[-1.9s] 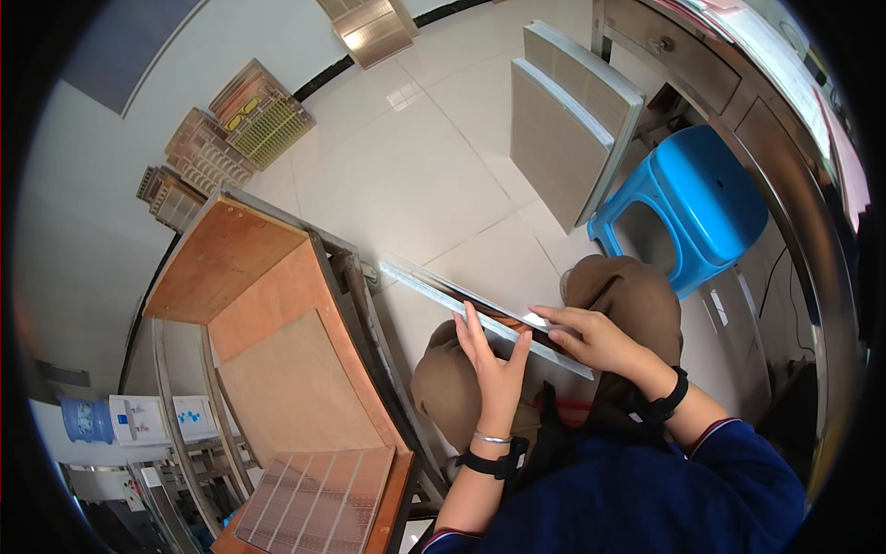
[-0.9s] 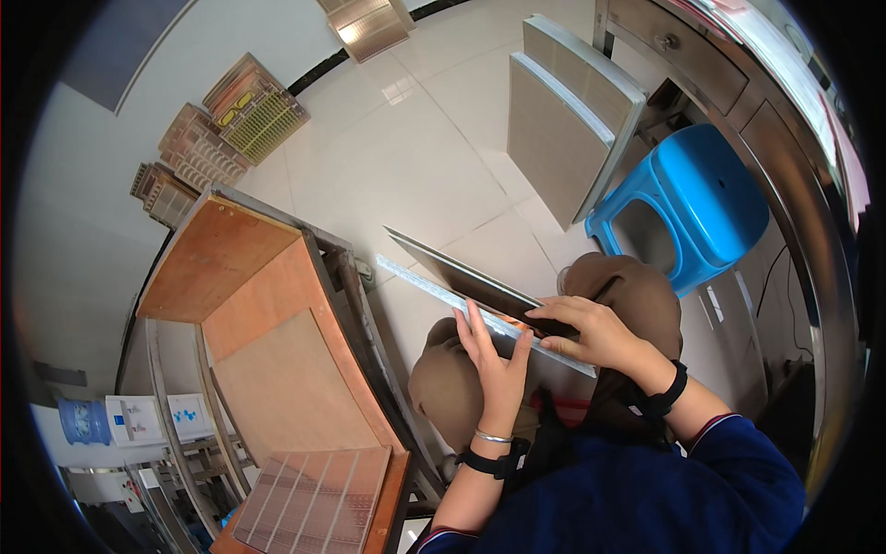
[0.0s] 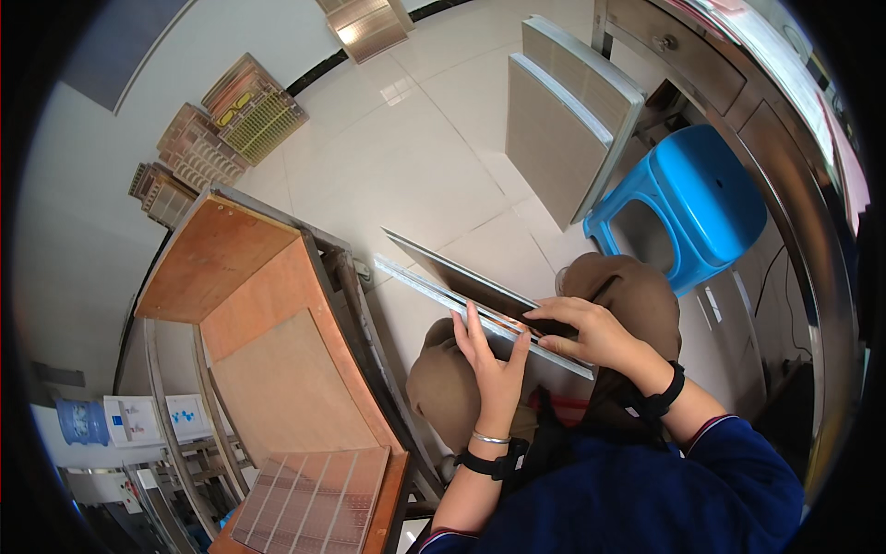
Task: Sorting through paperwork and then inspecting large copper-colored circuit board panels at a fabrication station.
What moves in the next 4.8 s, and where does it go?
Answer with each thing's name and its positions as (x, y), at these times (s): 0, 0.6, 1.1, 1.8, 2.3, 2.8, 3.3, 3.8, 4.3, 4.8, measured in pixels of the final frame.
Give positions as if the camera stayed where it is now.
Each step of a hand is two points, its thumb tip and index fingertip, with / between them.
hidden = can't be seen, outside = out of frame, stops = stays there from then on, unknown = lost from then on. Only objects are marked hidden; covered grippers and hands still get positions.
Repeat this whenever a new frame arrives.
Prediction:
right hand: (544, 343)/(534, 315) (547, 346)/(534, 317) (570, 324)/(553, 308) (556, 328)/(537, 315) (550, 344)/(533, 317) (554, 330)/(532, 310) (539, 353)/(527, 314) (539, 353)/(524, 317) (539, 349)/(526, 317) (539, 344)/(525, 316)

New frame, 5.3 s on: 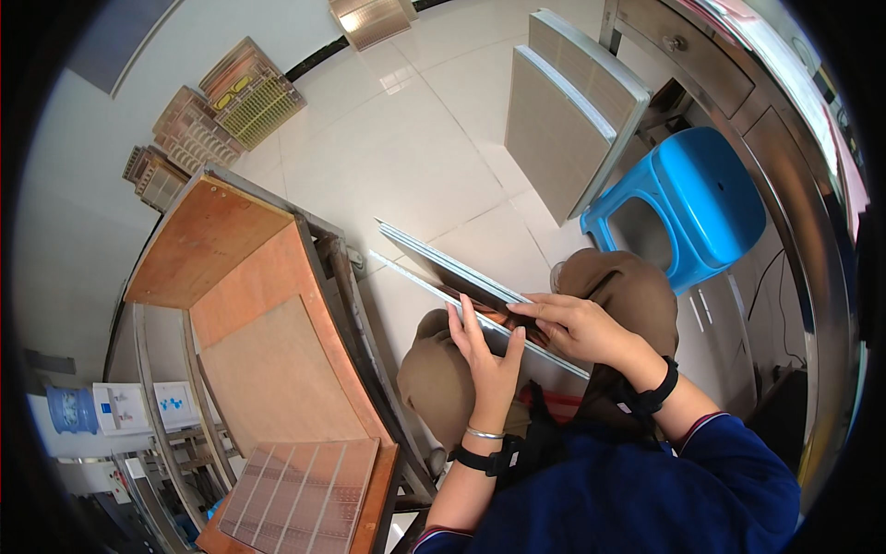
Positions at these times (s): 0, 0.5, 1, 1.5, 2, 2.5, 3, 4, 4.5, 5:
stack of copper circuit board panels: (475, 295) (473, 294) (452, 313) (445, 337) (527, 420) stops
copper circuit board panel: hidden hidden hidden hidden (467, 338) (410, 316) (405, 263) (426, 257) (438, 241) (443, 249)
left hand: (523, 328)/(462, 297) (523, 328)/(460, 296) (476, 328)/(464, 315) (407, 362)/(408, 349) (476, 366)/(472, 361) (359, 428)/(337, 402) (348, 413)/(332, 385) (345, 414)/(330, 387) (361, 422)/(346, 390) (338, 419)/(327, 388)
right hand: (538, 336)/(518, 307) (536, 344)/(518, 302) (526, 390)/(517, 338) (532, 405)/(516, 374) (520, 406)/(500, 380) (523, 394)/(511, 349) (630, 226)/(597, 218) (677, 221)/(660, 208) (681, 228)/(674, 222) (694, 222)/(669, 208)

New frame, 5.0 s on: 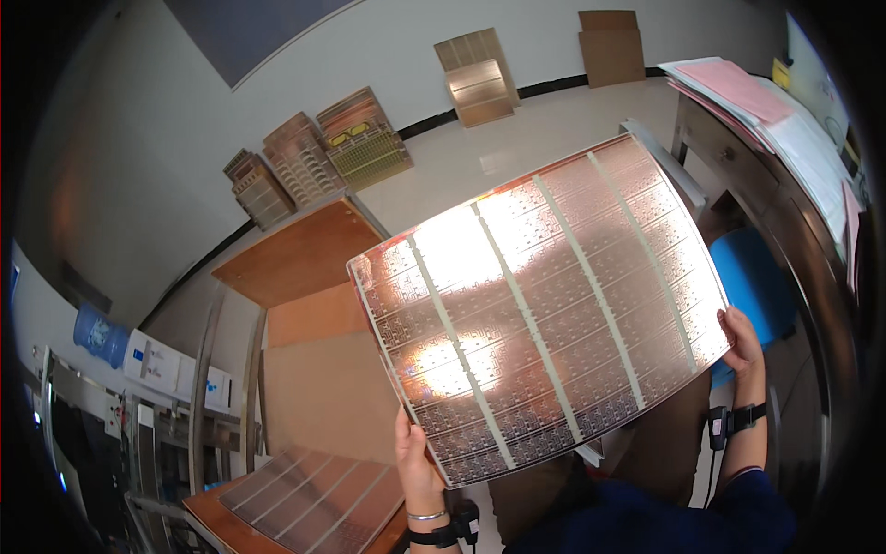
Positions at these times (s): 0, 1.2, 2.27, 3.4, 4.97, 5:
copper circuit board panel: (540, 305) (496, 315) (509, 285) (534, 271) (325, 405) (311, 405)
left hand: (415, 424)/(410, 399) (456, 403)/(440, 379) (421, 429)/(447, 391) (482, 418)/(464, 377) (365, 459)/(342, 449) (357, 465)/(333, 458)
right hand: (730, 307)/(712, 297) (692, 317)/(673, 306) (639, 364)/(621, 340) (686, 332)/(664, 310) (488, 326)/(483, 323) (466, 339)/(463, 337)

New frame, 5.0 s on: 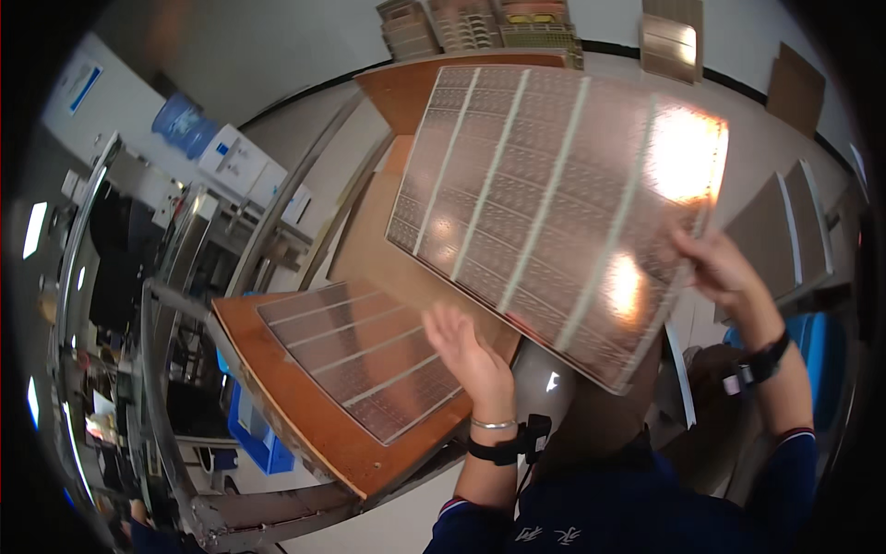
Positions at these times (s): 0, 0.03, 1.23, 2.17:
copper circuit board panel: (551, 215) (533, 207) (428, 341) (428, 341)
left hand: (483, 311)/(459, 290) (472, 314)/(443, 297) (578, 280)/(591, 276) (825, 326)/(822, 296)
right hand: (676, 234)/(663, 231) (651, 235)/(639, 233) (712, 246)/(695, 235) (838, 145)/(828, 111)

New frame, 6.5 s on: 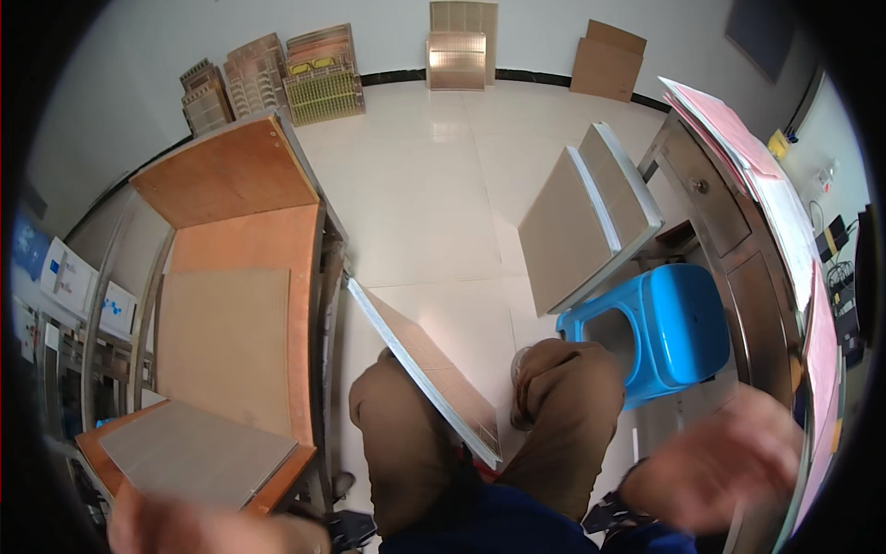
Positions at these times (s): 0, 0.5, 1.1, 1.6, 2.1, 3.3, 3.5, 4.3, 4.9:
stack of copper circuit board panels: (429, 371) (420, 373) (465, 446) stops
copper circuit board panel: hidden hidden (442, 345) (451, 334) (461, 282) (435, 269) (445, 269) (410, 208) (391, 260)
left hand: (173, 486)/(160, 460) (401, 343)/(407, 337) (473, 368)/(452, 353) (460, 379)/(449, 358) (392, 347)/(386, 311) (257, 389)/(247, 359) (253, 383)/(244, 353) (369, 394)/(352, 351) (273, 385)/(284, 389)
right hand: (642, 415)/(647, 389) (464, 441)/(457, 418) (482, 411)/(476, 395) (478, 410)/(467, 383) (529, 382)/(525, 356) (645, 333)/(621, 319) (643, 328)/(618, 317) (604, 338)/(586, 314) (588, 344)/(569, 329)

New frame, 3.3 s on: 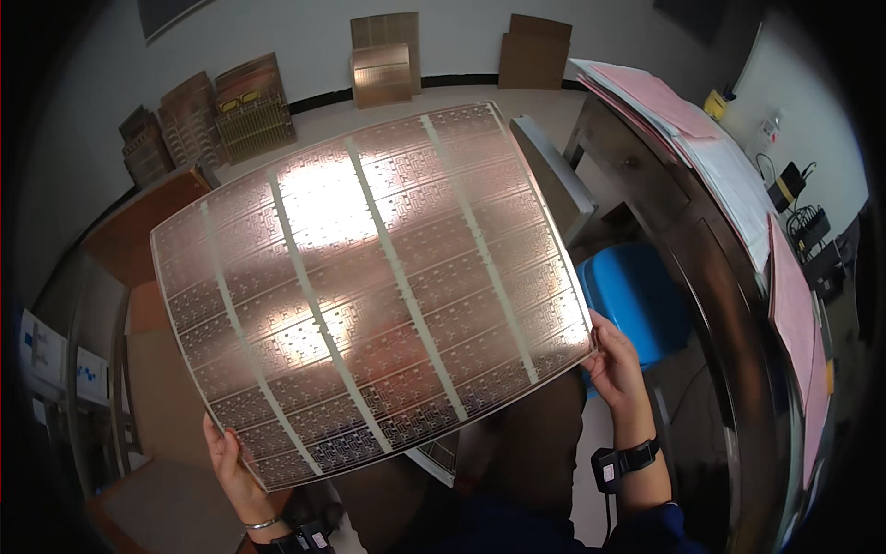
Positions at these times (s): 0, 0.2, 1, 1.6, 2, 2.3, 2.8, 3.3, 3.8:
copper circuit board panel: (374, 291) (382, 290) (338, 233) (330, 287) (341, 295) (342, 291) (324, 240) (355, 263) (342, 290)
left hand: (227, 430)/(214, 401) (222, 425)/(210, 396) (326, 425)/(306, 383) (242, 424)/(253, 426) (235, 425)/(247, 431) (231, 425)/(245, 427) (209, 434)/(223, 390) (280, 431)/(277, 413) (239, 433)/(249, 441)
right hand: (609, 324)/(583, 312) (606, 319)/(579, 310) (562, 337)/(540, 314) (546, 346)/(526, 332) (536, 361)/(518, 347) (534, 366)/(513, 354) (497, 369)/(478, 337) (599, 301)/(583, 285) (590, 330)/(577, 312)

